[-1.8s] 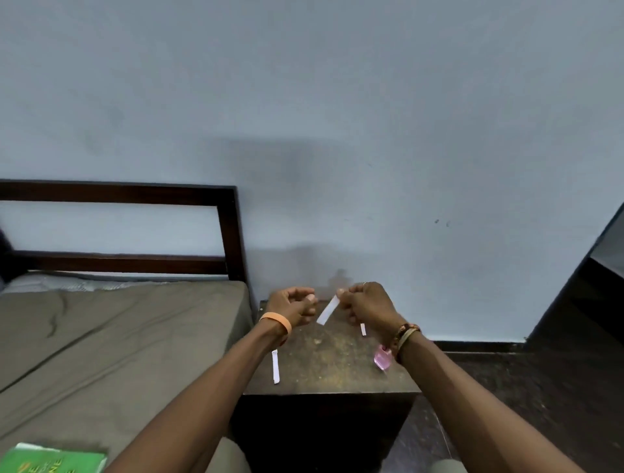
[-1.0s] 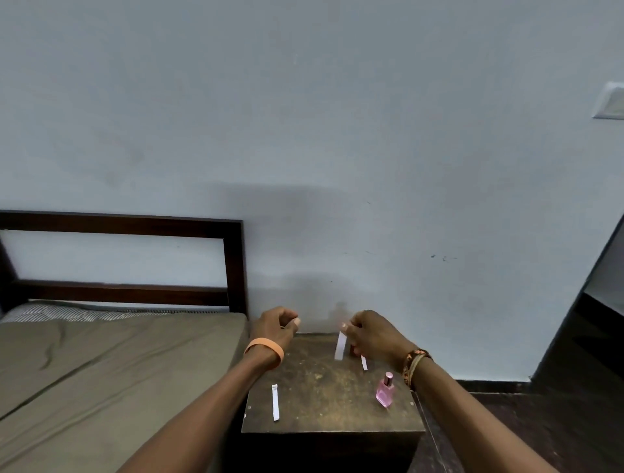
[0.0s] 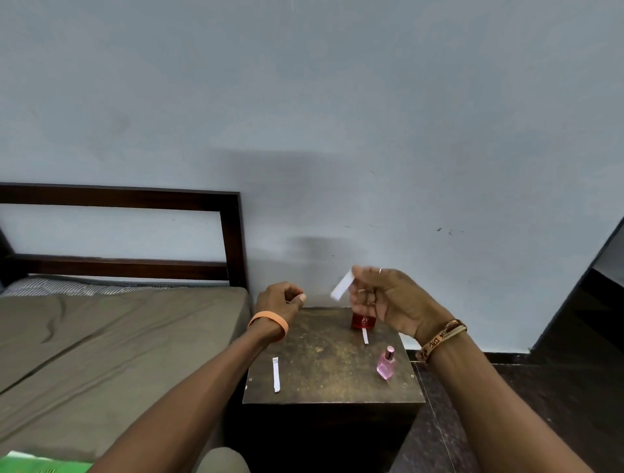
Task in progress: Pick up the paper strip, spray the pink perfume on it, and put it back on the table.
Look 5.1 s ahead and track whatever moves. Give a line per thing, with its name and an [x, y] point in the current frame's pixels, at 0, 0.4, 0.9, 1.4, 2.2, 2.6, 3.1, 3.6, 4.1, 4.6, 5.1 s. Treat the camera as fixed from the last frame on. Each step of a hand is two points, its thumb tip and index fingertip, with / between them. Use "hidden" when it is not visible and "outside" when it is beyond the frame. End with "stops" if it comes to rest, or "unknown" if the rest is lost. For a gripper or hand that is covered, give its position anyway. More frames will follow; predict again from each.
white paper strip: [342, 286] [344, 312] [339, 294] [338, 291] [329, 298] [328, 282] [316, 329] [302, 331] [308, 335] stops
left hand: [303, 295]/[302, 293] [304, 295]/[303, 294] [300, 301]/[299, 301] [297, 300]/[296, 301] [299, 306]/[298, 307] [299, 306]/[299, 307] [316, 318]/[315, 314] [303, 319]/[300, 317] [305, 334]/[304, 329] [311, 331]/[312, 327] [313, 332]/[313, 326]
right hand: [350, 273]/[350, 284] [348, 296]/[355, 309] [351, 284]/[352, 295] [339, 288]/[343, 299] [340, 288]/[341, 296] [335, 276]/[336, 283] [320, 313]/[321, 320] [305, 317]/[304, 320] [309, 327]/[309, 329] [311, 323]/[312, 322] [313, 324]/[311, 322]

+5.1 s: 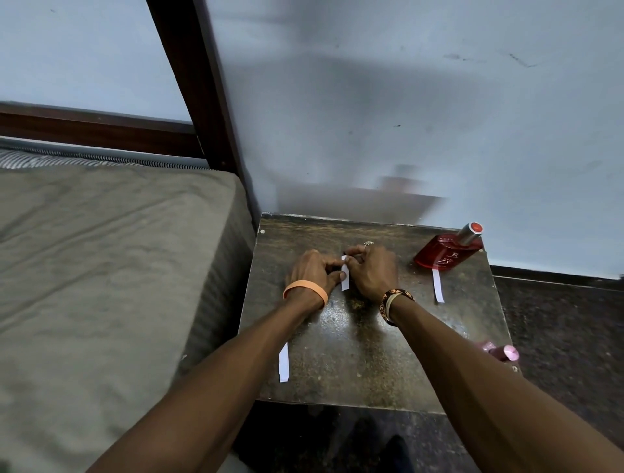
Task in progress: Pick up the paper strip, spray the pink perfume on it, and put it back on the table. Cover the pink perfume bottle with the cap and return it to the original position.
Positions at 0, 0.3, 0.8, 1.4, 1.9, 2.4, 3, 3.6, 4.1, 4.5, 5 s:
pink perfume bottle: [497, 352] [497, 352] [497, 352] [483, 355] stops
left hand: [348, 273]/[349, 260] [333, 268]/[331, 254] [492, 377]/[454, 313] [510, 372]/[501, 348] [510, 368]/[502, 350] [509, 367]/[498, 346] [509, 366]/[495, 344] [513, 371]/[501, 352] [504, 361]/[491, 344] [511, 368]/[497, 346] [502, 362]/[495, 346]
right hand: [351, 258]/[345, 252] [381, 255]/[377, 251] [531, 303]/[512, 287] [511, 361]/[483, 349] [500, 359]/[498, 352] [504, 357]/[501, 342] [497, 357]/[502, 351] [496, 356]/[506, 350] [492, 356]/[494, 340] [495, 353]/[504, 348] [489, 354]/[500, 336]

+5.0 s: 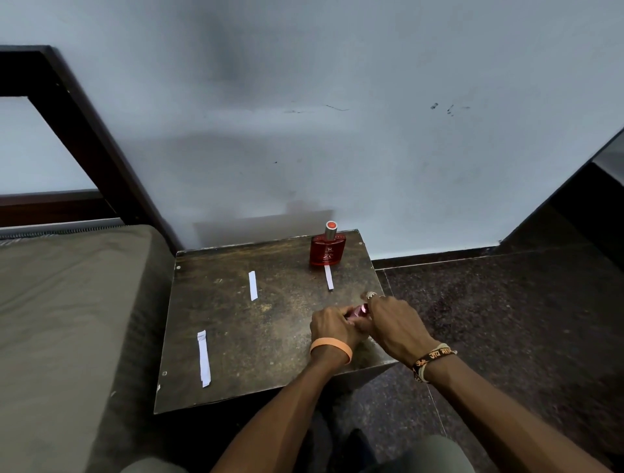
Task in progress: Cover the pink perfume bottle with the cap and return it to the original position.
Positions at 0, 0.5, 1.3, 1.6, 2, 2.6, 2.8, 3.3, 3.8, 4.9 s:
pink perfume bottle: [356, 315] [356, 316] [357, 316] [357, 316] [357, 314] [358, 314] [357, 317] [357, 317] [358, 322] [246, 263]
left hand: [363, 317]/[360, 308] [369, 320]/[361, 307] [366, 318]/[362, 309] [367, 319]/[362, 308] [362, 316]/[360, 307] [363, 312]/[359, 307] [360, 311]/[357, 306] [363, 316]/[357, 307] [359, 347]/[354, 311] [243, 284]/[241, 259]
right hand: [348, 312]/[360, 298] [350, 312]/[363, 306] [352, 312]/[366, 308] [350, 311]/[365, 307] [346, 313]/[366, 303] [346, 312]/[365, 304] [352, 311]/[360, 307] [352, 313]/[362, 303] [357, 330]/[372, 309] [251, 269]/[249, 251]

